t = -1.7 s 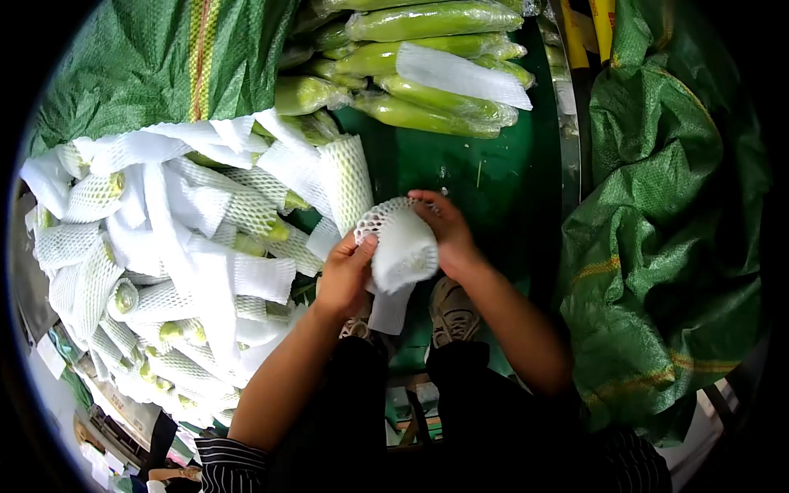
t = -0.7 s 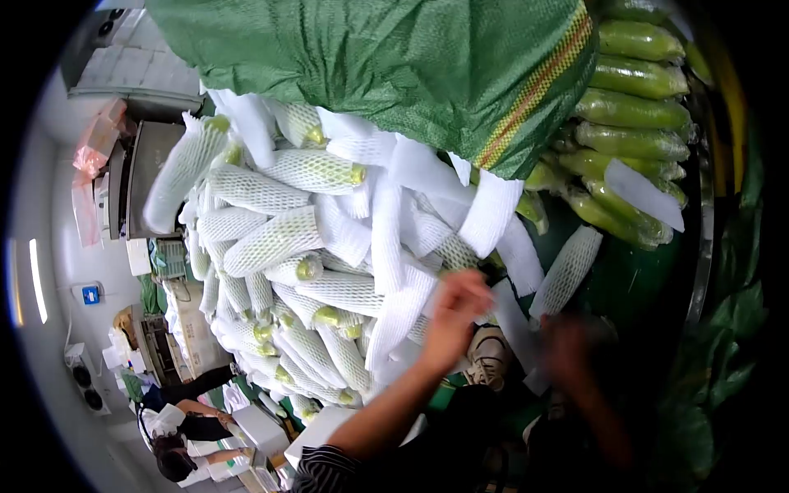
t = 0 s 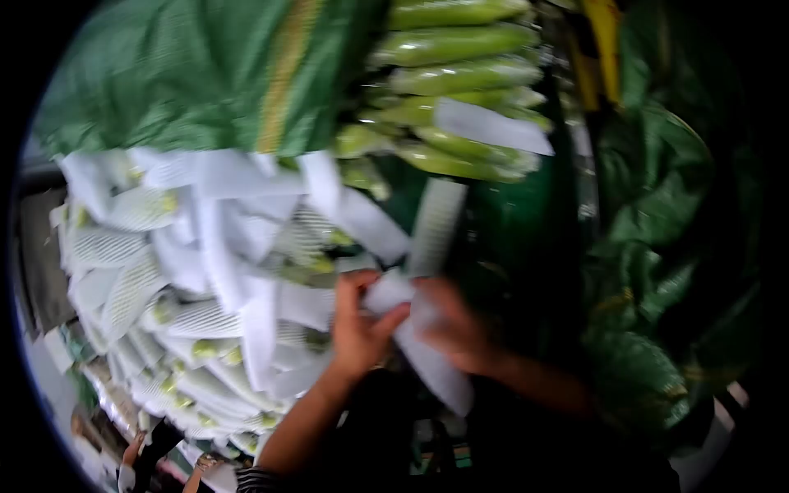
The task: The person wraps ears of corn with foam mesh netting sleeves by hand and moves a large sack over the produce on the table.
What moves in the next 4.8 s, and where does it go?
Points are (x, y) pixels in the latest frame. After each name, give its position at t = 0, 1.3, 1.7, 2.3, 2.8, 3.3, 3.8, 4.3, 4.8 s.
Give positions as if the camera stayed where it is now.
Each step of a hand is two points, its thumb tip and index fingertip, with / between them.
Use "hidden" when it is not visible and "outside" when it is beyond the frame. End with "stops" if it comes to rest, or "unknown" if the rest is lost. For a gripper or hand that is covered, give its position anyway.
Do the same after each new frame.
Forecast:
white foam mesh sleeve: (419, 339) (517, 299) (606, 281) (573, 302) (440, 335) (480, 301) (119, 397) hidden hidden
ear of corn: (456, 163) (454, 181) (489, 219) (509, 271) (475, 283) (479, 317) (116, 395) hidden hidden
white foam mesh sleeve: (374, 226) (374, 226) (374, 226) (374, 226) (374, 226) (374, 226) (374, 226) (343, 258) (297, 309)
left hand: (403, 304)/(380, 283) (499, 226)/(517, 218) (510, 275)/(522, 267) (518, 308)/(531, 288) (451, 286)/(453, 297) (468, 270)/(472, 243) (202, 455)/(174, 334) (421, 322)/(419, 306) (416, 318)/(421, 282)
right hand: (423, 332)/(420, 285) (546, 276)/(560, 266) (578, 245)/(544, 204) (559, 275)/(546, 255) (493, 289)/(484, 279) (486, 256)/(481, 251) (438, 316)/(429, 287) (446, 317)/(456, 284) (433, 305)/(448, 256)

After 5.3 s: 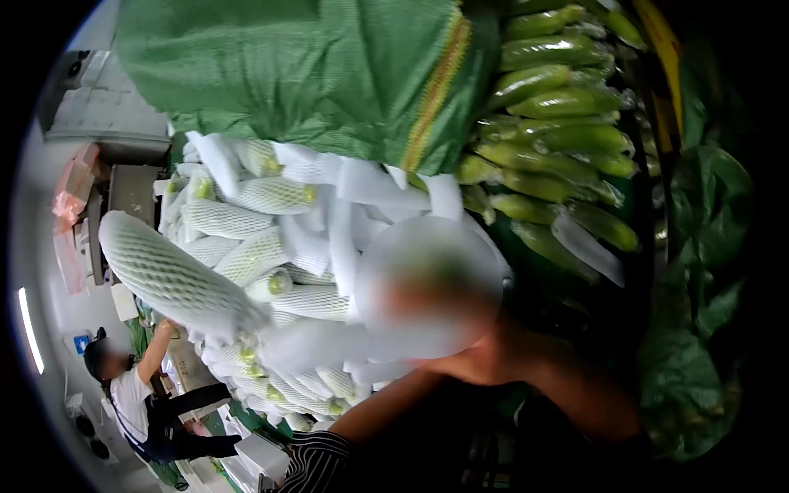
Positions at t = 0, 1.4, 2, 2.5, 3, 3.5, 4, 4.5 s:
white foam mesh sleeve: (345, 343) (594, 368) (608, 291) (498, 299) (512, 318) (524, 305) (544, 276) hidden
ear of corn: (549, 250) (530, 255) (535, 260) (496, 276) (529, 273) (519, 320) (550, 277) hidden
white foam mesh sleeve: (587, 248) (587, 248) (587, 248) (587, 248) (587, 248) (587, 248) (587, 248) (588, 276)
left hand: (484, 318)/(482, 300) (578, 296)/(585, 285) (550, 312)/(563, 291) (485, 263)/(505, 259) (514, 265)/(528, 267) (509, 268)/(511, 277) (523, 328)/(510, 275) (495, 307)/(493, 291)
right hand: (426, 360)/(411, 299) (606, 319)/(605, 312) (591, 273)/(574, 254) (532, 252)/(526, 247) (555, 267)/(549, 261) (545, 255)/(539, 254) (545, 280)/(534, 268) (558, 286)/(556, 259)

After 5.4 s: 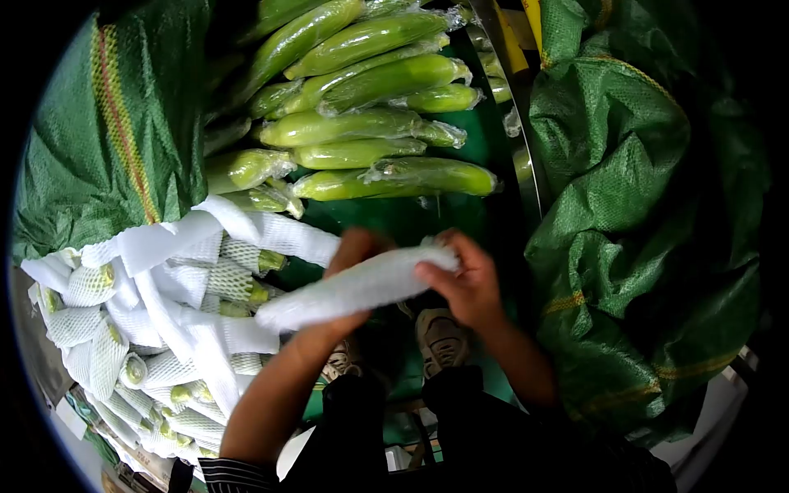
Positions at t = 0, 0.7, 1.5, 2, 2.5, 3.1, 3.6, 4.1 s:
white foam mesh sleeve: (357, 286) (388, 313) (367, 394) (374, 354) (311, 342) hidden hidden hidden
ear of corn: (438, 175) (393, 229) (329, 308) (339, 305) (348, 303) hidden hidden hidden
white foam mesh sleeve: (296, 238) (296, 238) (296, 238) (296, 238) (296, 238) (326, 277) (379, 369) (492, 311)
white foam mesh sleeve: (231, 218) (231, 218) (231, 218) (231, 218) (231, 218) (249, 223) (291, 263) (291, 263)
left hand: (392, 266)/(382, 245) (409, 290)/(387, 275) (351, 333)/(351, 321) (306, 335)/(328, 306) (339, 343)/(294, 293) (308, 309)/(307, 295) (354, 324)/(351, 307) (423, 243)/(429, 222)
right hand: (423, 271)/(433, 250) (386, 293)/(390, 250) (416, 349)/(399, 340) (374, 285)/(349, 272) (333, 305)/(326, 295) (382, 270)/(376, 263) (360, 314)/(360, 289) (480, 264)/(483, 271)

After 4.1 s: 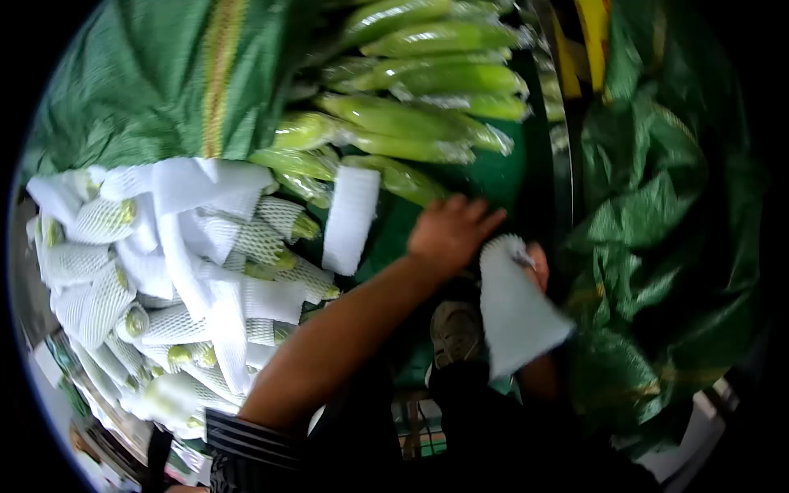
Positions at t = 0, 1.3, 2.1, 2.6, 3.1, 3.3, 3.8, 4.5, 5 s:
ear of corn: (404, 181) (395, 221) hidden hidden hidden hidden hidden hidden hidden
white foam mesh sleeve: (518, 308) (414, 223) hidden hidden hidden hidden hidden hidden hidden
white foam mesh sleeve: (350, 219) (350, 219) (375, 216) (346, 355) (341, 293) (383, 353) (521, 290) (321, 304) (30, 253)
ear of corn: (308, 131) (308, 131) (308, 131) (308, 131) (325, 125) (352, 156) (412, 270) (305, 320) (36, 247)
left hand: (466, 234)/(475, 215) (402, 236)/(397, 214) (347, 252)/(339, 224) (372, 255)/(367, 233) (312, 138)/(335, 117) (364, 187)/(368, 146) (427, 311)/(438, 296) (369, 311)/(332, 246) (192, 205)/(134, 170)
right hand: (513, 263)/(514, 269) (441, 201)/(434, 197) (391, 212)/(401, 198) (413, 278)/(398, 254) (425, 288)/(431, 272) (471, 299)/(467, 271) (487, 255)/(452, 221) (386, 234)/(375, 225) (388, 300)/(384, 288)

